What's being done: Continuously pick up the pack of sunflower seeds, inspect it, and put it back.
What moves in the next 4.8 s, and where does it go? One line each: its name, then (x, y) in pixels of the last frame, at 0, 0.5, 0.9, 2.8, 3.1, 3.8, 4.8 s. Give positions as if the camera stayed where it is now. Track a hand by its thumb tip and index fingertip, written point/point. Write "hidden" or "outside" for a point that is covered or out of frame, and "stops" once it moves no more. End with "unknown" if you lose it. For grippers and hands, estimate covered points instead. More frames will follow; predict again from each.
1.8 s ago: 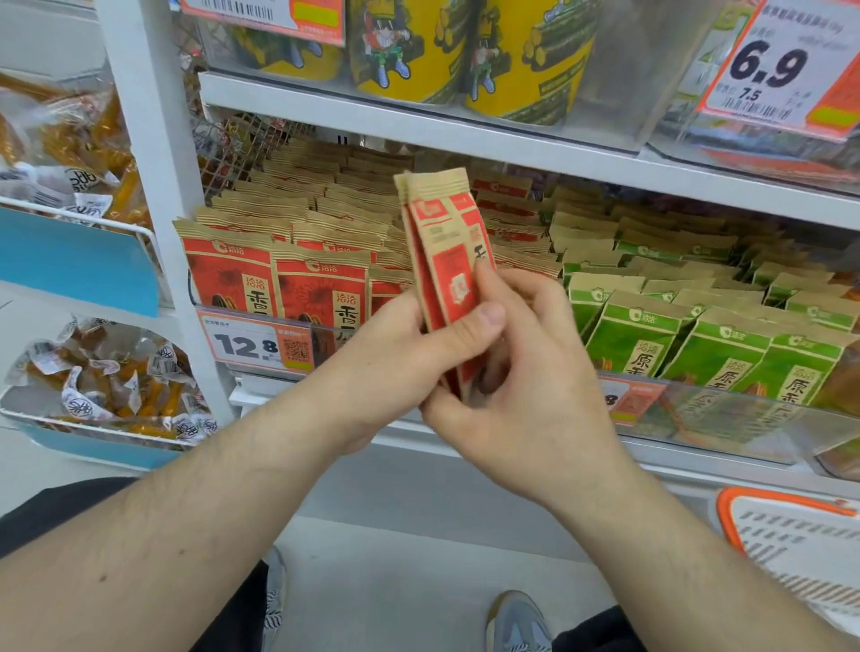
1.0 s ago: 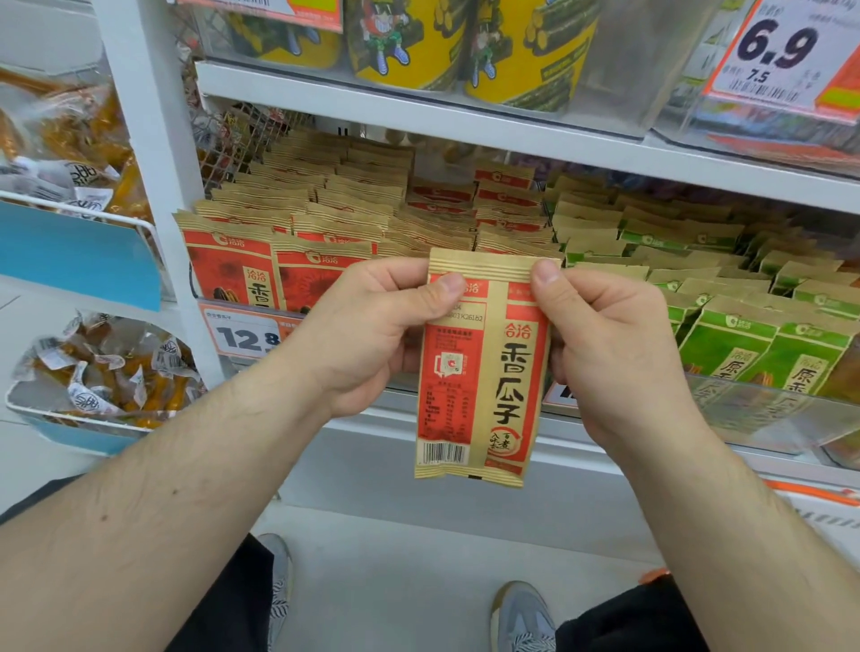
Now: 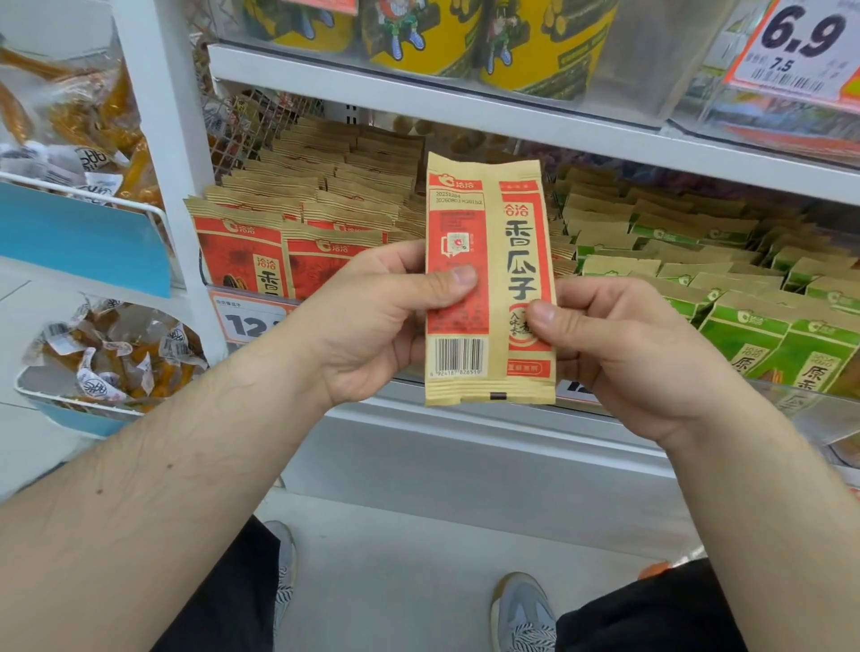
red sunflower seed pack: (489, 280) (514, 254) (482, 267) (554, 287) (547, 282) (562, 138) (440, 176)
red sunflower seed pack: hidden hidden hidden hidden (459, 189) (324, 147) (285, 159)
left hand: (476, 283)/(496, 263) (484, 287)/(498, 276) (465, 268)/(464, 243) (492, 196)/(444, 193) (451, 206)/(424, 227) (238, 160)/(222, 137) (183, 168)/(188, 148)
right hand: (528, 314)/(497, 317) (492, 299)/(428, 316) (532, 273)/(514, 305) (615, 260)/(612, 276) (615, 258)/(605, 273) (657, 170)/(631, 133) (465, 160)/(465, 153)

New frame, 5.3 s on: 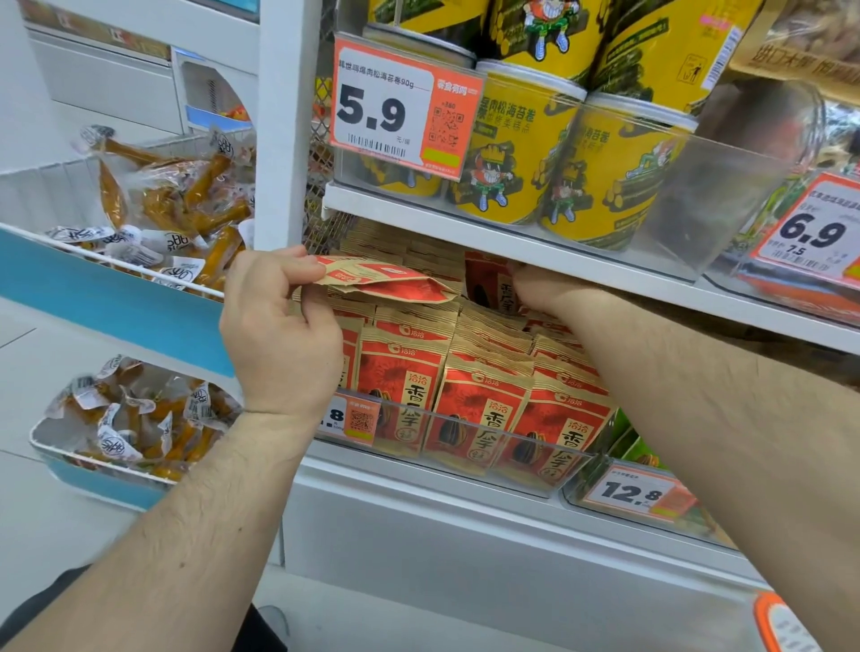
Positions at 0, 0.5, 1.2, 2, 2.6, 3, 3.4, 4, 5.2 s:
red sunflower seed pack: (381, 279) (383, 279) (385, 279) (417, 294) (461, 345) (503, 459) (513, 497) (518, 431) (530, 379)

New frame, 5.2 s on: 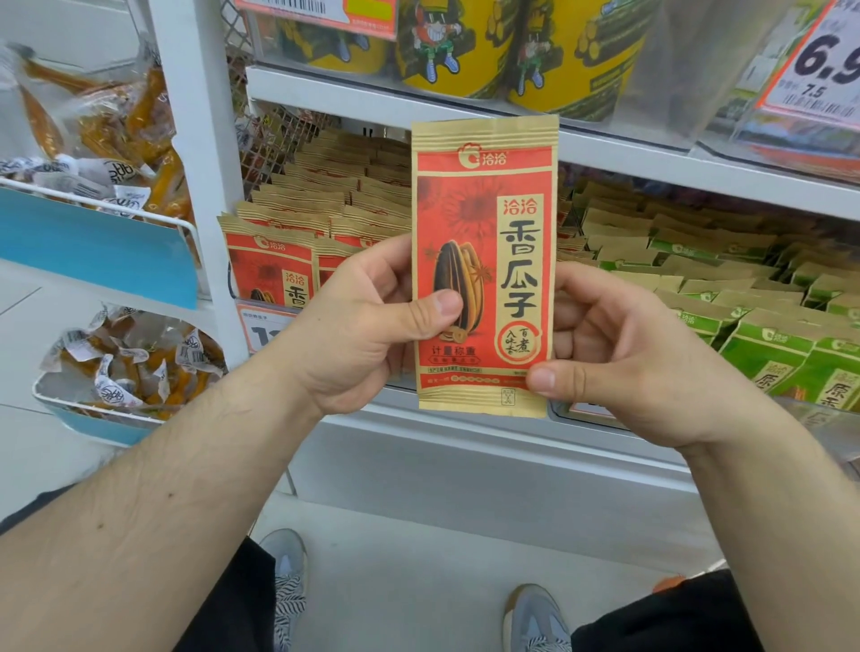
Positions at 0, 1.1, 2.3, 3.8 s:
red sunflower seed pack: (484, 269) (483, 373) (488, 290) (498, 332)
left hand: (471, 316)/(481, 258) (460, 293)/(485, 298) (457, 287)/(476, 257) (495, 357)/(504, 310)
right hand: (519, 373)/(494, 285) (537, 275)/(516, 321) (531, 347)/(484, 303) (525, 324)/(534, 309)

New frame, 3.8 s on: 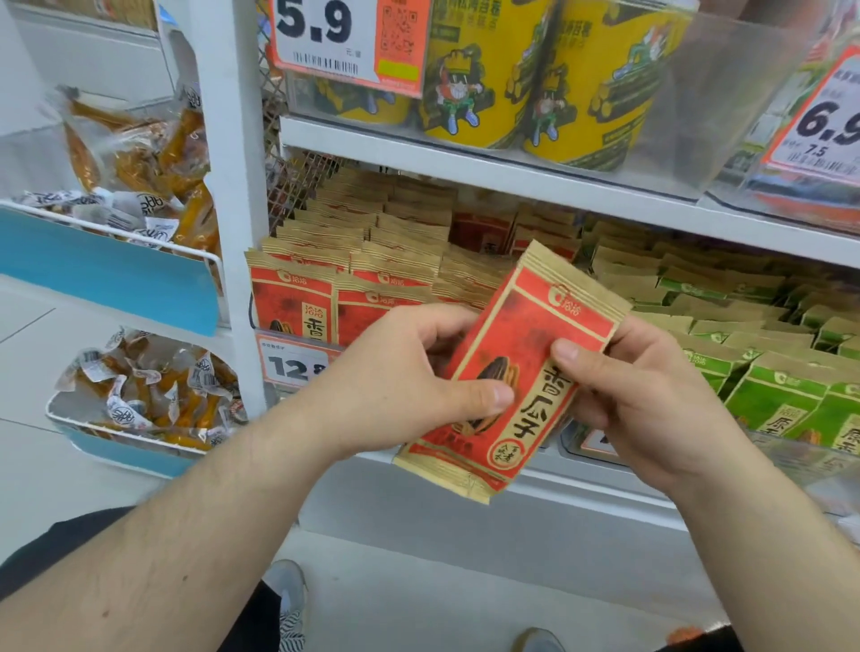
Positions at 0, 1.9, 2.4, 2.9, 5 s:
red sunflower seed pack: (513, 372) (575, 229) (501, 220) (490, 226) (469, 232)
left hand: (510, 396)/(520, 350) (514, 245)/(495, 240) (506, 261)/(487, 254) (522, 270)/(475, 264) (262, 205)/(266, 195)
right hand: (541, 366)/(549, 350) (603, 255)/(591, 219) (521, 231)/(499, 204) (514, 223)/(502, 205) (464, 245)/(470, 225)

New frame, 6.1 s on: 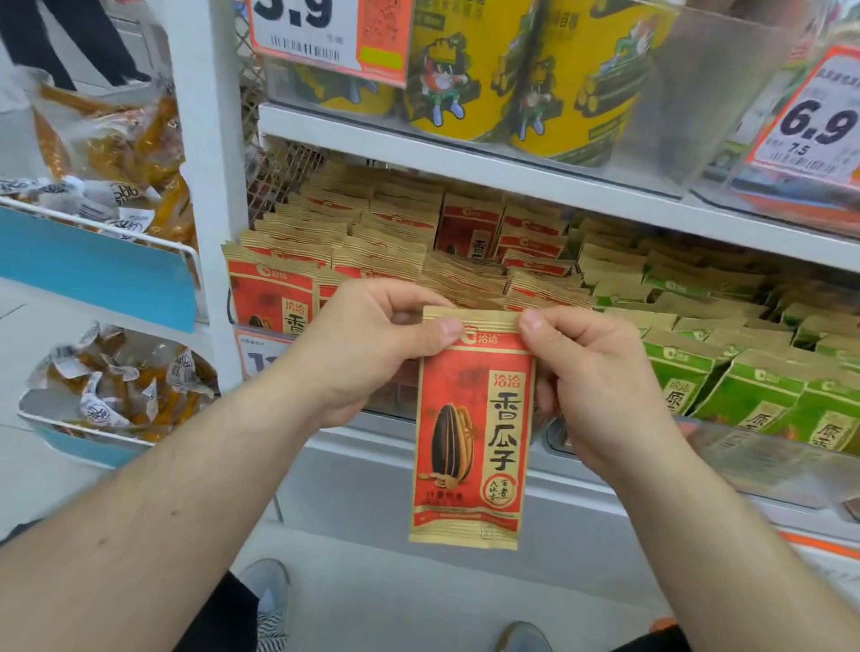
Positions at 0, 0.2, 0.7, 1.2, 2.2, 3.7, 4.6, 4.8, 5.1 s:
red sunflower seed pack: (473, 428) (485, 434) (499, 391) (488, 322) (444, 310) (495, 334) (480, 319) (459, 315) (471, 336)
left hand: (468, 328)/(466, 321) (471, 327)/(479, 324) (480, 324)/(492, 326) (467, 313)/(482, 307) (481, 323)/(486, 295) (471, 340)/(497, 320) (481, 316)/(477, 300) (464, 308)/(462, 283) (475, 358)/(475, 310)
right hand: (520, 315)/(511, 355) (536, 315)/(526, 349) (541, 310)/(534, 354) (508, 380)/(502, 393) (452, 388)/(447, 328) (541, 335)/(505, 347) (472, 358)/(433, 373) (536, 304)/(499, 360) (505, 354)/(503, 361)

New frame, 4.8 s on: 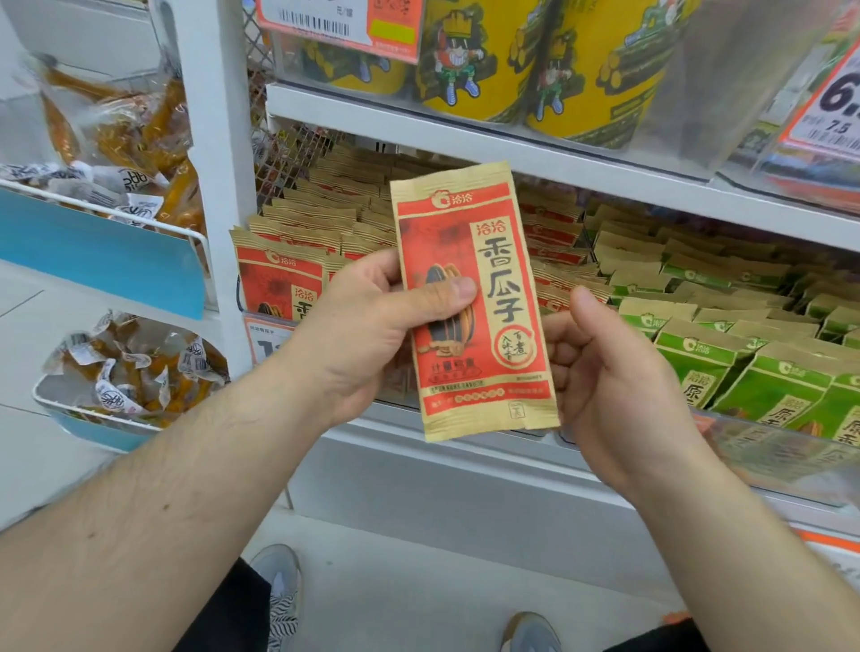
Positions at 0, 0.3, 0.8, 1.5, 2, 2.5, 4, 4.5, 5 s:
red sunflower seed pack: (473, 302) (485, 325) (582, 355) (600, 356) (754, 203) (520, 224) hidden (471, 219) (464, 214)
red sunflower seed pack: hidden hidden hidden hidden hidden hidden (377, 306) (403, 336) (428, 367)
left hand: (478, 296)/(476, 270) (489, 348)/(489, 298) (504, 226)/(488, 238) (536, 254)/(485, 259) (500, 257)/(484, 256) (503, 255)/(485, 266) (324, 223)/(323, 198) (367, 250)/(355, 226) (421, 282)/(417, 246)
right hand: (553, 292)/(513, 350) (520, 343)/(517, 351) (661, 334)/(619, 342) (671, 338)/(627, 343) outside/(822, 201) (541, 235)/(525, 202) unknown

